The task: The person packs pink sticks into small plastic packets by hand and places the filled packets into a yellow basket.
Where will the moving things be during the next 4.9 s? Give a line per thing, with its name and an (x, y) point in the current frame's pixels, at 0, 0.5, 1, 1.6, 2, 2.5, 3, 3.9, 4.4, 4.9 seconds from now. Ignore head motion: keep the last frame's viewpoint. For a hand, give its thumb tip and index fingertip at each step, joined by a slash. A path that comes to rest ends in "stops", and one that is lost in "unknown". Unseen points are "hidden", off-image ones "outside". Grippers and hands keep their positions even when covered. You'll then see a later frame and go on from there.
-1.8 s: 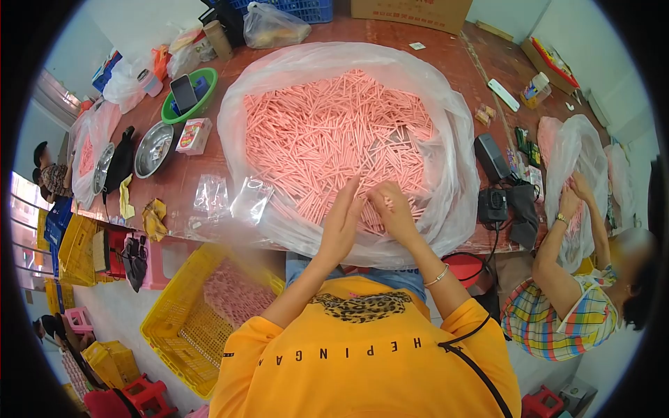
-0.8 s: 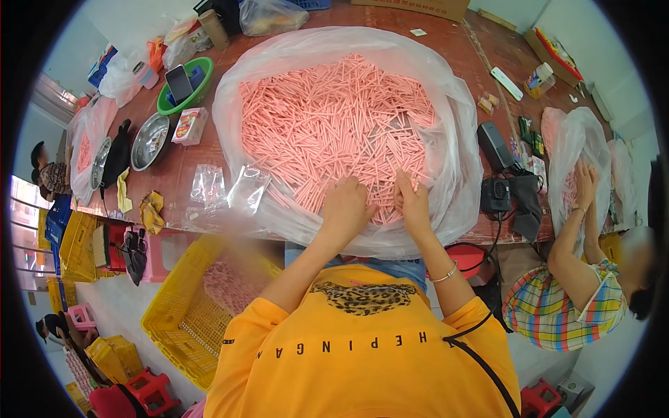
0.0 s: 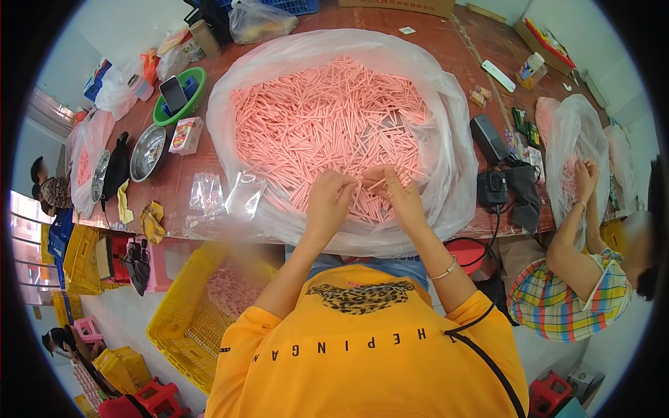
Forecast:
clear printed plastic packet: hidden hidden hidden hidden hidden hidden (243, 195) (241, 191) (235, 187) (356, 205)
bunch of pink sticks: (398, 181) (401, 181) (403, 190) (387, 198) (391, 194) (389, 192) (395, 193) (389, 198) (388, 190) (392, 192)
left hand: (357, 187)/(356, 181) (356, 182)/(357, 174) (365, 209)/(362, 180) (354, 214)/(357, 188) (242, 188)/(239, 186) (316, 187)/(305, 187) (353, 190)/(353, 182) (245, 189)/(233, 188) (234, 186)/(238, 180) (353, 195)/(353, 195)
right hand: (389, 167)/(372, 169) (387, 173)/(378, 178) (386, 179)/(380, 189) (371, 191)/(368, 195) (375, 187)/(371, 200) (371, 185)/(370, 199) (379, 182)/(375, 182) (372, 192)/(374, 200) (366, 183)/(367, 192) (368, 193)/(380, 201)

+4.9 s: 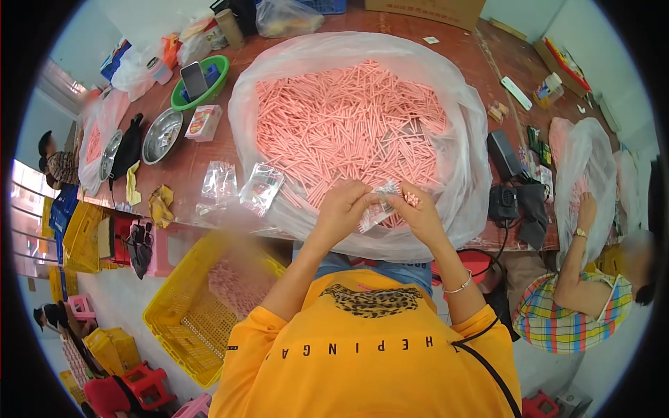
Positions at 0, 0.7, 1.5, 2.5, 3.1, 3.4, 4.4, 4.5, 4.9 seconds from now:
clear printed plastic packet: (377, 207) (394, 211) (225, 180) (209, 180) (209, 180) (209, 180) (199, 182) (199, 182) (192, 173)
left hand: (373, 197)/(373, 197) (378, 208)/(383, 208) (231, 181)/(229, 181) (365, 204)/(359, 188) (365, 202)/(360, 186) (235, 182)/(229, 173) (191, 189)/(189, 192) (191, 189)/(189, 192) (184, 185)/(181, 188)
right hand: (388, 197)/(398, 206) (414, 166)/(387, 175) (371, 202)/(373, 191) (389, 179)/(387, 165) (396, 172)/(398, 180) (385, 190)/(391, 190) (393, 185)/(391, 187) stops

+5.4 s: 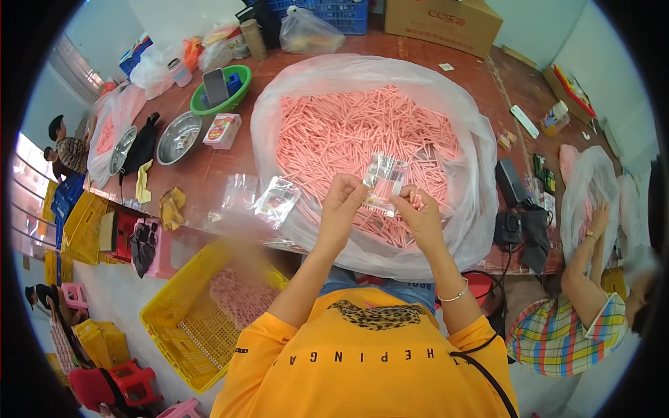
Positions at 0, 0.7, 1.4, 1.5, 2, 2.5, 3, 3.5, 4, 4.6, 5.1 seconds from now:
clear printed plastic packet: (384, 183) (394, 207) (390, 206) (386, 202) (215, 188) (210, 189) hidden hidden hidden hidden hidden
clear printed plastic packet: (236, 193) (236, 193) (236, 193) (236, 193) (236, 193) (233, 192) (211, 187) (212, 189) (208, 195) stops
clear printed plastic packet: (248, 194) (248, 194) (248, 194) (248, 194) (248, 194) (248, 194) (248, 194) (248, 194) (248, 194) (250, 179) (377, 195)
small bunch of pink sticks: (417, 201) (431, 212) (420, 218) (419, 216) (433, 212) (432, 214) (431, 212) (430, 213) (401, 219) hidden hidden
left hand: (363, 188)/(358, 186) (380, 211)/(381, 197) (376, 213)/(378, 202) (373, 212)/(375, 201) (206, 192)/(200, 193) (236, 194)/(227, 197) (206, 191)/(203, 196) (229, 195)/(223, 193) (221, 193)/(215, 190) (248, 183)/(242, 186) (367, 193)/(367, 178)
right hand: (392, 199)/(394, 202) (403, 211)/(410, 199) (392, 219)/(399, 208) (395, 210)/(397, 207) (424, 198)/(422, 214) (420, 200)/(419, 217) (419, 201)/(417, 216) (419, 203)/(415, 217) (389, 214)/(397, 213) (386, 219)/(394, 197) (390, 209)/(381, 209)

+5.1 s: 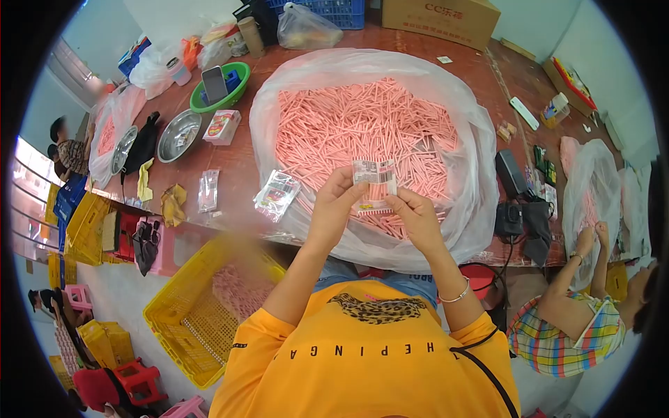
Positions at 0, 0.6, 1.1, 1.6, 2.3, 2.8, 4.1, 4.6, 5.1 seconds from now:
clear printed plastic packet: (375, 186) (393, 191) (398, 204) (406, 214) (412, 215) (401, 204) (397, 197) (238, 169) (229, 183)
left hand: (364, 184)/(364, 168) (376, 193)/(376, 175) (386, 214)/(399, 204) (393, 223)/(410, 215) (391, 226)/(407, 217) (395, 205)/(399, 192) (385, 192)/(389, 190) (232, 169)/(237, 169) (211, 185)/(200, 183)
right hand: (388, 199)/(380, 199) (401, 201)/(395, 194) (404, 205)/(396, 194) (408, 211)/(400, 198) (413, 212)/(401, 200) (407, 216)/(397, 209) (408, 205)/(394, 204) (415, 202)/(408, 199) (408, 206)/(404, 208)

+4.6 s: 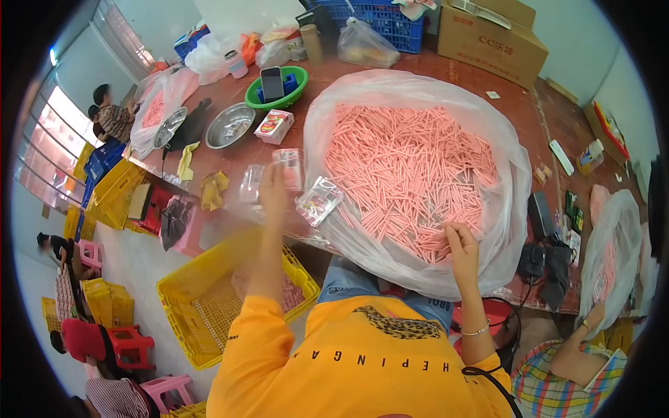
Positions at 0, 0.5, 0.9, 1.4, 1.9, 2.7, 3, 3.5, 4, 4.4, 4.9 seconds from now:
clear printed plastic packet: (287, 169) (274, 180) stops
bunch of pink sticks: hidden hidden hidden hidden (445, 232) (449, 226) (442, 221) (436, 204) (446, 201) (449, 210) (437, 226)
left hand: (281, 167)/(285, 168) (254, 179)/(244, 175) (396, 232)/(396, 213) (409, 239)/(412, 223) (436, 221)/(438, 207) (472, 346)/(490, 346) (484, 365)/(498, 364) (402, 213)/(405, 210) (398, 212)/(399, 211) (403, 215)/(404, 211) (429, 221)/(434, 208)
right hand: (449, 229)/(443, 225) (442, 233)/(438, 233) (441, 246)/(442, 228) (452, 219)/(455, 215) (435, 217)/(432, 219) (441, 207)/(434, 210) (434, 206)/(431, 212) (426, 200)/(436, 200) (441, 190)/(440, 195) (449, 191)/(440, 199) (424, 225)/(425, 218)

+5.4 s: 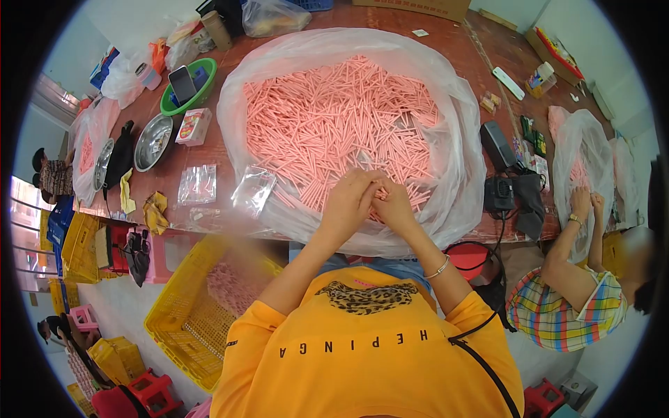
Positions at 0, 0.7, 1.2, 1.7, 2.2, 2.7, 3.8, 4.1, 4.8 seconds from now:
clear printed plastic packet: (253, 190) (253, 190) (253, 190) (253, 190) (250, 185) (366, 197) (375, 207) (371, 195) (371, 174)
bunch of pink sticks: (380, 192) (409, 187) (394, 201) (397, 197) (397, 191) (401, 185) (407, 185) (391, 178) hidden
left hand: (375, 188)/(379, 178) (368, 192)/(369, 174) (385, 216)/(393, 186) (283, 185)/(274, 172) (234, 178)/(232, 174) (364, 190)/(359, 188) (368, 195)/(373, 190) (358, 188)/(362, 181) (352, 180)/(349, 164)
right hand: (365, 194)/(367, 180) (393, 172)/(380, 173) (374, 198)/(369, 195) (378, 189)/(383, 201) (377, 187)/(378, 196) (378, 187)/(379, 186) (385, 175)/(363, 164) (380, 196)/(385, 168) (399, 185)/(403, 175)

